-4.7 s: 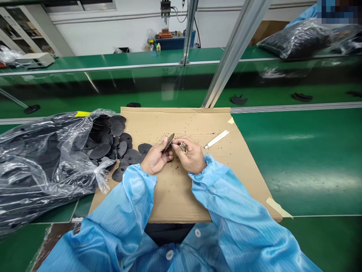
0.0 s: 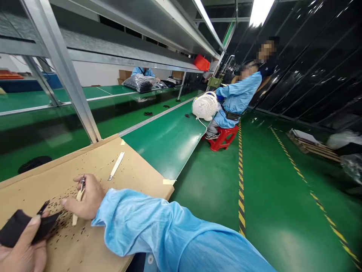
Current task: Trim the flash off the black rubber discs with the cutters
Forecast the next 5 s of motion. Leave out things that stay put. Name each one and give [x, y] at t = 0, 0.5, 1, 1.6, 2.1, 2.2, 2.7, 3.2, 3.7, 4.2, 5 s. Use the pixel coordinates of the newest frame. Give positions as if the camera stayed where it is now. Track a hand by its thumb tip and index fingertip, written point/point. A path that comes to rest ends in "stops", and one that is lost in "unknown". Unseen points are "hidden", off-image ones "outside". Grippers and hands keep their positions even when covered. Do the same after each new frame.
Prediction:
small cutters with cream handles: [81, 193] [74, 194] [70, 198] [66, 202] [70, 202] [71, 202] [66, 204] [61, 217] [65, 220] [61, 209] outside
stack of black rubber discs: hidden [42, 219] [40, 220] [25, 221] [25, 222] [27, 222] [22, 217] [32, 228] [37, 229] [37, 218] outside
right hand: [56, 205]/[75, 180] [56, 205]/[58, 201] [55, 207]/[52, 211] [63, 205]/[61, 201] [76, 203]/[66, 201] [75, 203]/[66, 202] [63, 209]/[57, 208] [63, 219]/[55, 217] [72, 219]/[61, 220] [57, 215]/[55, 218] outside

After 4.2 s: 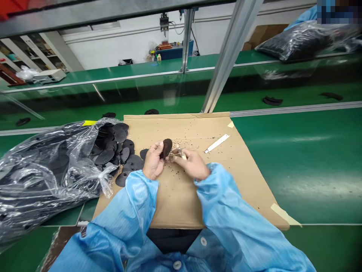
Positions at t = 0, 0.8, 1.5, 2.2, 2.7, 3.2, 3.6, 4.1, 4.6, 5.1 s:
small cutters with cream handles: [178, 153] [150, 148] [200, 138] [188, 146] [187, 145] [186, 144] [186, 144] [183, 151] [181, 154] [184, 132]
stack of black rubber discs: [166, 149] [205, 197] [192, 158] [170, 148] [173, 147] [174, 149] [173, 149] [170, 149] [170, 151] [176, 136]
left hand: [165, 142]/[164, 142] [166, 199]/[188, 190] [179, 165]/[181, 160] [170, 146]/[166, 142] [172, 147]/[169, 142] [173, 150]/[171, 144] [172, 149]/[170, 144] [169, 146]/[170, 148] [170, 147]/[170, 147] [167, 144]/[163, 143]
right hand: [176, 156]/[173, 156] [149, 155]/[145, 150] [189, 134]/[193, 132] [178, 147]/[178, 143] [178, 145]/[179, 142] [173, 149]/[177, 144] [172, 148]/[176, 144] [173, 152]/[171, 147] [174, 151]/[171, 150] [177, 131]/[178, 131]

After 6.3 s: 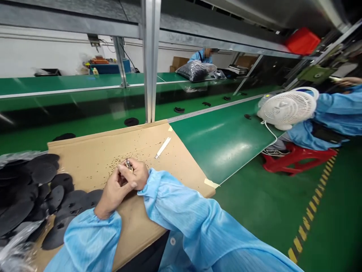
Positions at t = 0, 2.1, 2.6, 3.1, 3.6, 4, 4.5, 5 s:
small cutters with cream handles: [129, 165] [121, 176] [127, 174] [126, 174] [125, 175] [122, 175] stops
left hand: [136, 180]/[129, 163] [125, 172]/[128, 161] [125, 166]/[128, 159] [125, 167]/[128, 158] [124, 168]/[128, 159] [123, 169]/[127, 161] stops
right hand: [119, 166]/[120, 171] [114, 173]/[113, 176] [119, 169]/[121, 174] unknown

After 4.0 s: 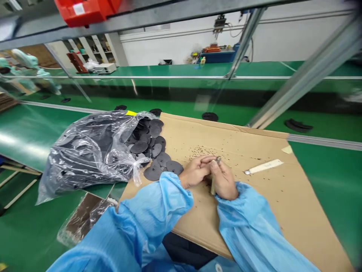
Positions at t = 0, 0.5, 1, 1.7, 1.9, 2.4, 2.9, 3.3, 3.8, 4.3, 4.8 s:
left hand: [219, 165]/[220, 160] [221, 163]/[222, 162] [220, 164]/[221, 163] [221, 165]/[221, 162] [221, 165]/[221, 163] [221, 166]/[221, 167] stops

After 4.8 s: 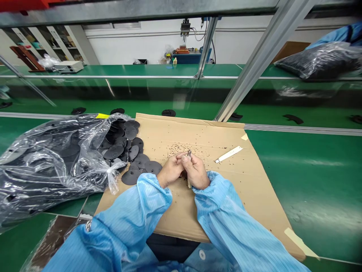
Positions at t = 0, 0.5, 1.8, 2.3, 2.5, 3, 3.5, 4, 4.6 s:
left hand: [193, 158]/[194, 158] [192, 158]/[191, 159] [192, 158]/[184, 165] stops
right hand: [182, 157]/[177, 159] [182, 156]/[186, 141] [182, 156]/[177, 151] stops

